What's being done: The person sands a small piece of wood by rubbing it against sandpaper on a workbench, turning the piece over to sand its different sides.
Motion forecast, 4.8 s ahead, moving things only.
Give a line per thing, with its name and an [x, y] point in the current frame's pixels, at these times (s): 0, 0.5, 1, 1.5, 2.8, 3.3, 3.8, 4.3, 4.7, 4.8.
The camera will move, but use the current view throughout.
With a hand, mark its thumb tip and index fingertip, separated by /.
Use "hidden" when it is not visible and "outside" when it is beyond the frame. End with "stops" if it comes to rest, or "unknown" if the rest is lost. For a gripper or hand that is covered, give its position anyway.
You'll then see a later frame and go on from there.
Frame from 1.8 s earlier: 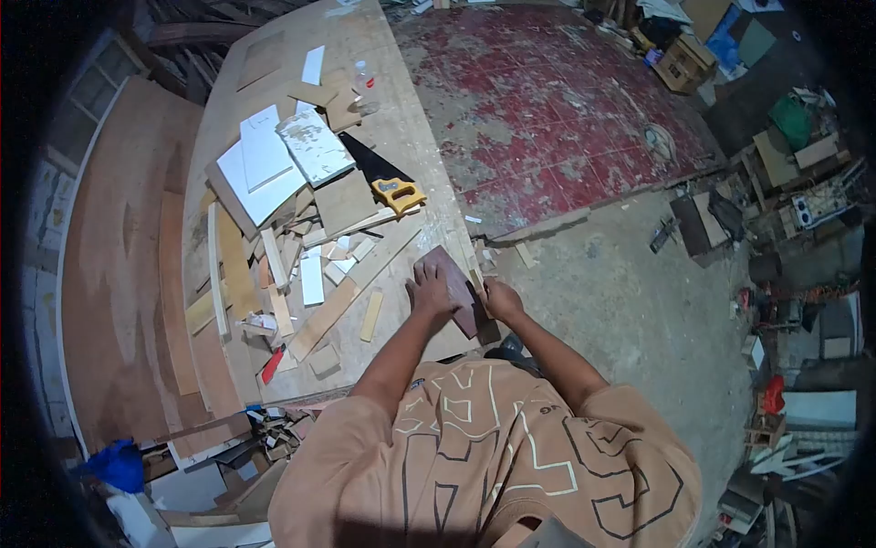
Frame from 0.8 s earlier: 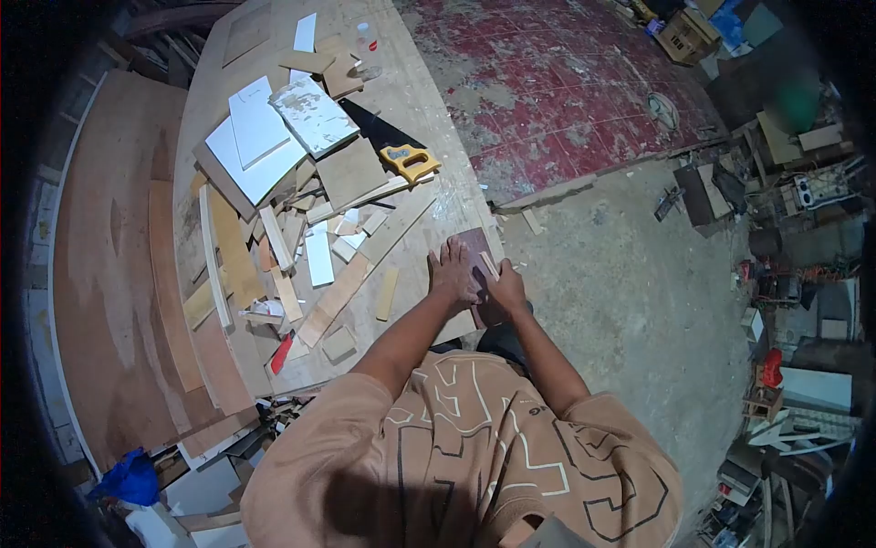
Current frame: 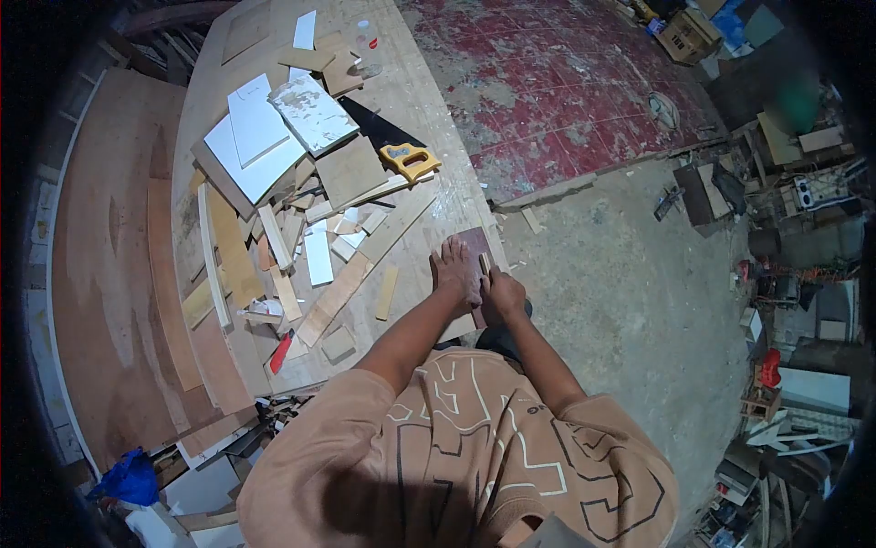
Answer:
small pale wooden strip: [487, 271] [486, 273] [488, 279] [474, 238] [475, 237] [482, 265] [480, 248] [487, 273] [464, 225] [470, 235]
reddish-brown sandpaper sheet: [475, 275] [476, 273] [479, 272] [476, 278] [477, 276] [474, 272] [474, 254] stops
left hand: [475, 294]/[461, 241] [472, 306]/[465, 241] [472, 306]/[464, 239] [473, 304]/[464, 238] [476, 300]/[463, 237] [482, 328]/[475, 271] [483, 287]/[463, 233] [479, 294]/[463, 230] stops
right hand: [483, 278]/[493, 275] [482, 278]/[492, 275] [487, 286]/[493, 284] [476, 243]/[481, 235] [478, 248]/[479, 218] [489, 277]/[485, 247] [486, 261]/[484, 229] [493, 286]/[489, 253] [471, 237]/[468, 209] [475, 241]/[473, 214]

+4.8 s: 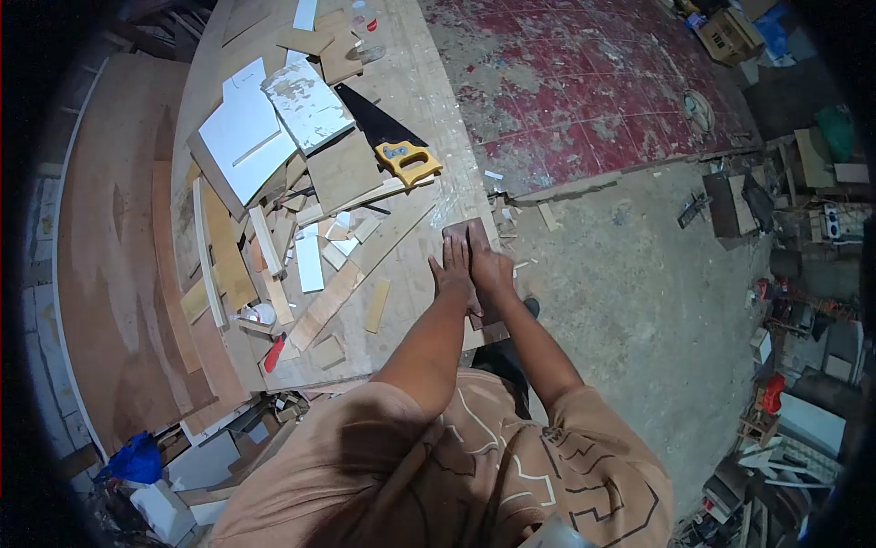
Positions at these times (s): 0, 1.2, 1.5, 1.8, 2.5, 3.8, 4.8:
small pale wooden strip: [469, 249] [470, 237] [488, 296] [470, 227] [466, 220] [470, 231] [486, 300]
right hand: [474, 256]/[474, 227] [475, 245]/[474, 214] [489, 308]/[492, 275] [475, 237]/[477, 206] [469, 230]/[471, 202] [473, 241]/[476, 213] [490, 316]/[493, 277]

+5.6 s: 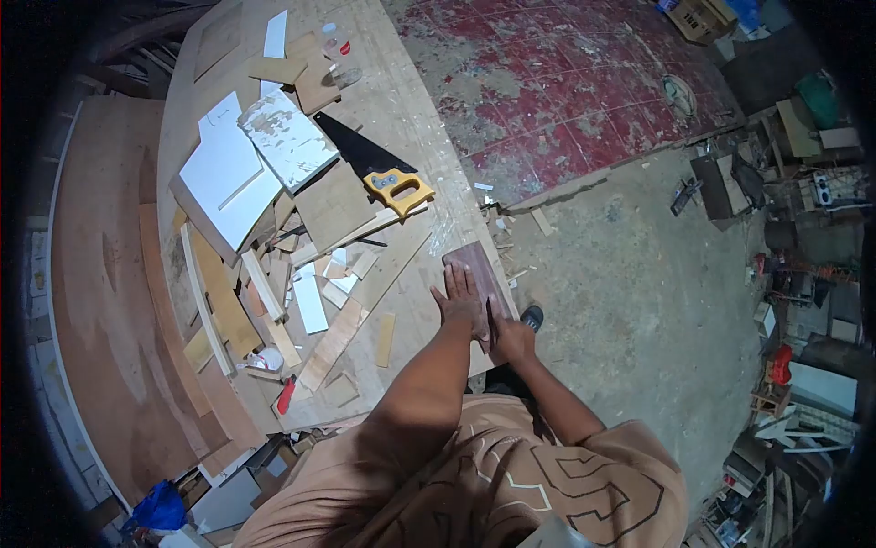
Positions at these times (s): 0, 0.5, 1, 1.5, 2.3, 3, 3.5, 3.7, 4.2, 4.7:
small pale wooden strip: [491, 318] [488, 302] [473, 258] [473, 265] [464, 240] [462, 199] [498, 237] [505, 243] [510, 256] [508, 258]
right hand: [494, 329]/[493, 307] [490, 317]/[492, 282] [477, 270]/[475, 238] [478, 275]/[475, 243] [471, 247]/[466, 221] [464, 208]/[468, 176] [505, 228]/[488, 218] [509, 237]/[488, 222] [515, 270]/[491, 231] [526, 253]/[484, 234]

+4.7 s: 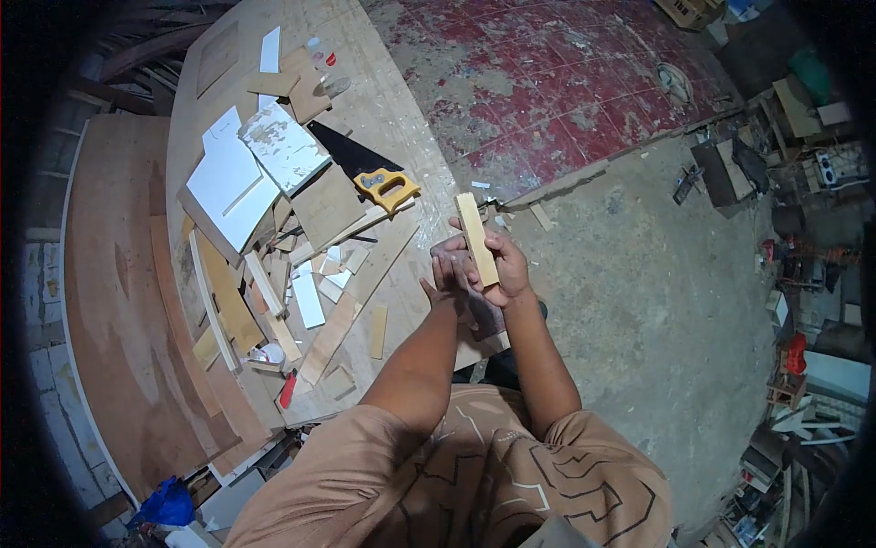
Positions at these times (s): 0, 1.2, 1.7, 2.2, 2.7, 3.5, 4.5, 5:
small pale wooden strip: [478, 240] [464, 245] [489, 298] [482, 290] [464, 240] [477, 287] [467, 251] [480, 292]
right hand: [493, 233]/[455, 219] [461, 249]/[474, 249] [483, 300]/[498, 302] [476, 294]/[493, 296] [460, 240]/[475, 246] [475, 292]/[488, 295] [459, 252]/[477, 256] [474, 296]/[488, 300]

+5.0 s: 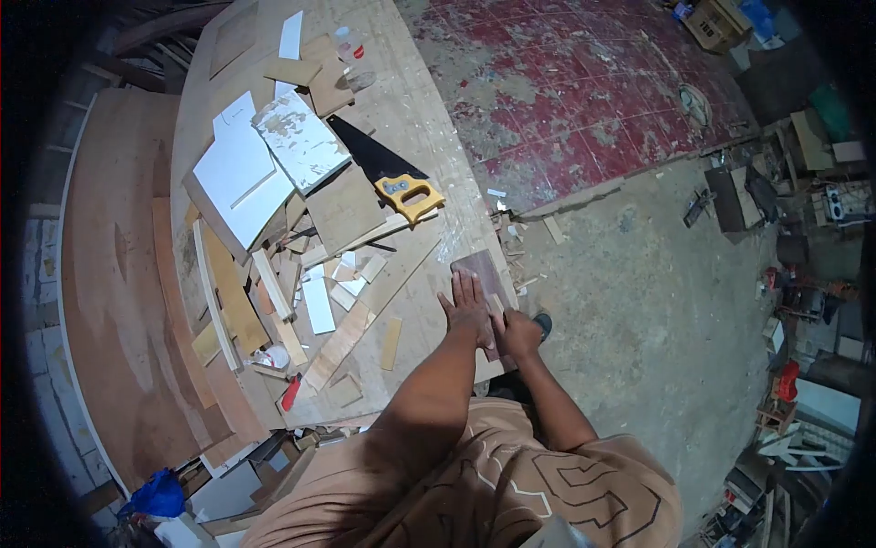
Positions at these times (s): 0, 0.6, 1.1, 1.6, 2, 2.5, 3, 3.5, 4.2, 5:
small pale wooden strip: [498, 311] [505, 318] [490, 293] [484, 250] [496, 296] [500, 321] [489, 266] [490, 221] [519, 257] [534, 276]
right hand: [492, 315]/[506, 320] [499, 316]/[514, 323] [487, 295]/[500, 301] [482, 249]/[494, 255] [491, 298]/[504, 305] [495, 323]/[508, 327] [487, 266]/[500, 272] [487, 221]/[499, 228] [522, 247]/[504, 238] [546, 302]/[522, 251]

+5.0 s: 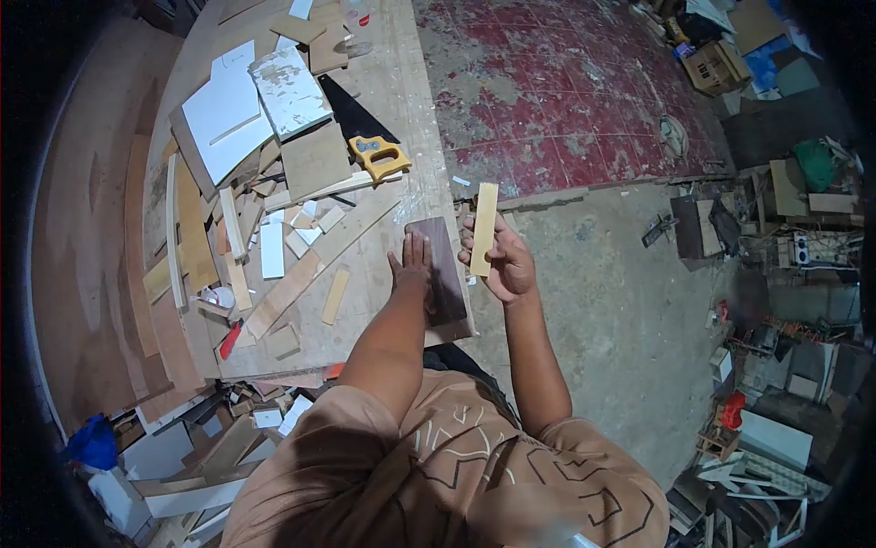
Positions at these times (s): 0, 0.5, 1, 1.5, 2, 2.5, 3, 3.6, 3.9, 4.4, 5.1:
small pale wooden strip: [483, 229] [488, 224] [480, 223] [490, 211] [480, 210] [471, 207] [467, 210] [475, 219] [476, 223] [476, 230] [466, 225]
left hand: [429, 300]/[423, 238] [429, 302]/[423, 237] [428, 307]/[422, 244] [422, 279]/[424, 240] [424, 301]/[422, 240] [431, 309]/[426, 243] [432, 306]/[426, 242] unknown
right hand: [492, 253]/[475, 206] [500, 226]/[481, 206] [472, 238]/[478, 192] [477, 218]/[488, 189] [478, 203]/[473, 197] [468, 213]/[470, 195] [467, 219]/[461, 193] [491, 228]/[453, 193] [492, 225]/[451, 199] [492, 223]/[454, 204] [462, 229]/[464, 206]

